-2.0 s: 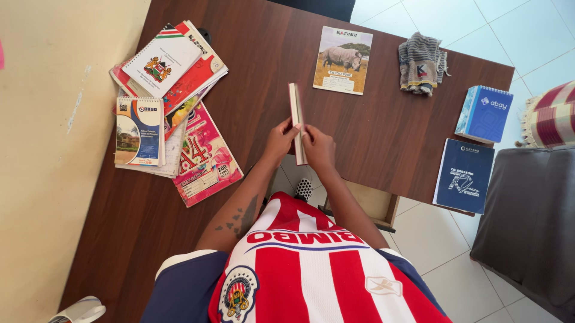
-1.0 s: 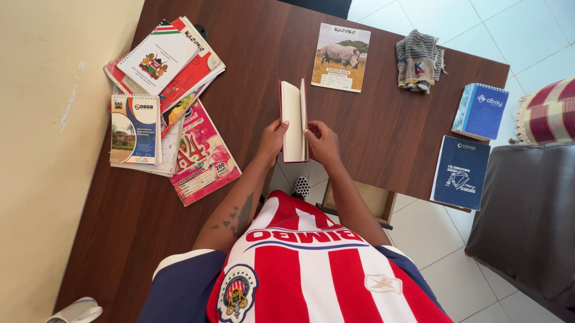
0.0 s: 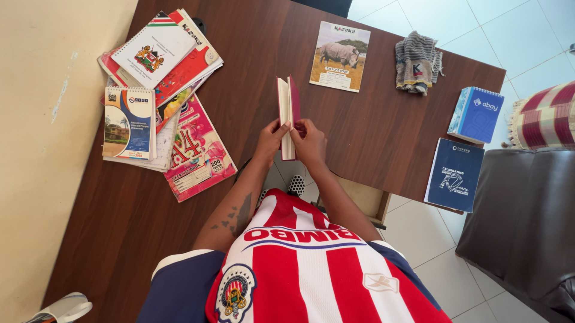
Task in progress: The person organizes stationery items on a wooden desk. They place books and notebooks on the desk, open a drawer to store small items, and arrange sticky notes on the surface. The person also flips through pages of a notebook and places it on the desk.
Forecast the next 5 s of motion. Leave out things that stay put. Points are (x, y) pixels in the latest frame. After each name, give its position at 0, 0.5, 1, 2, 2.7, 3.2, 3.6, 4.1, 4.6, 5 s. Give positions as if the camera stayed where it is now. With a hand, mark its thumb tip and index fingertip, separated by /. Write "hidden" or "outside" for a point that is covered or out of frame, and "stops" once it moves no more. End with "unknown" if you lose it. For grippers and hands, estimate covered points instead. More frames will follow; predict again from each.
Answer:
maroon ISACA notebook: (288, 118) (280, 123) (276, 121) (277, 123) (327, 123) (372, 147) (410, 168) (428, 164) (401, 154) (401, 154)
left hand: (287, 123)/(289, 120) (269, 120)/(257, 114) (281, 127)/(266, 113) (271, 125)/(272, 122) (308, 137)/(307, 135) (339, 171)/(339, 160) (381, 191)/(375, 180) (384, 179)/(380, 179) (308, 168)/(312, 172) (234, 196)/(242, 193)
right hand: (292, 129)/(298, 123) (299, 128)/(301, 122) (286, 130)/(291, 126) (295, 126)/(298, 121) (342, 135)/(342, 132) (385, 165)/(386, 157) (413, 190)/(429, 184) (393, 180)/(421, 177) (315, 178)/(315, 164) (243, 197)/(241, 192)

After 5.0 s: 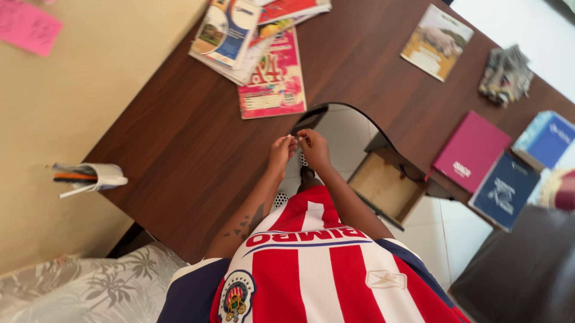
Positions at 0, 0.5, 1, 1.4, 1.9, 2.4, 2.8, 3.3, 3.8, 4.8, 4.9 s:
spiral notepad with blue, white and orange cover: (226, 30) (226, 30) (233, 28) (244, 46) (252, 87) (302, 134) (349, 142) (403, 152) (419, 144) (425, 140) (428, 139)
left hand: (289, 137)/(295, 139) (259, 107)/(265, 108) (247, 75)/(249, 78) (246, 95)/(255, 95) (224, 126)/(250, 119) (278, 121)/(317, 128) (335, 134)/(360, 141) (375, 137)/(400, 141) (388, 127)/(414, 136) (394, 115)/(425, 137) (395, 114)/(426, 136)
right hand: (301, 139)/(301, 134) (270, 101)/(268, 96) (245, 56)/(250, 68) (260, 67)/(258, 73) (272, 112)/(274, 109) (322, 165)/(321, 163) (348, 175)/(356, 160) (423, 164)/(413, 162) (443, 157)/(433, 154) (539, 91)/(569, 88) (520, 97)/(562, 89)

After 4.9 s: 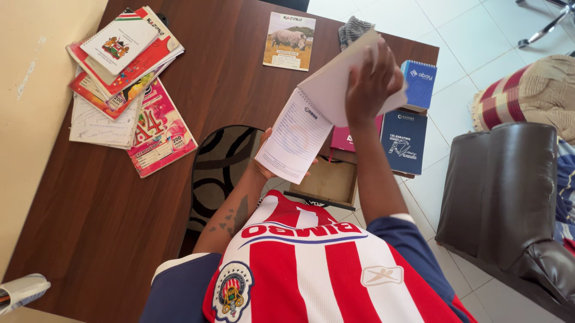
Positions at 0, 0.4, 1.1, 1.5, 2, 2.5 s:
spiral notepad with blue, white and orange cover: (295, 136) (294, 126) (292, 120) (286, 111) (296, 112) (299, 118)
left hand: (266, 126)/(306, 128) (268, 126)/(296, 125) (263, 120)/(291, 118) (252, 111)/(295, 102) (273, 118)/(290, 106) (279, 126)/(283, 108)
right hand: (351, 65)/(368, 47) (287, 140)/(296, 131) (283, 155)/(287, 144) (283, 156)/(275, 141) (295, 155)/(283, 143) (304, 148)/(301, 140)

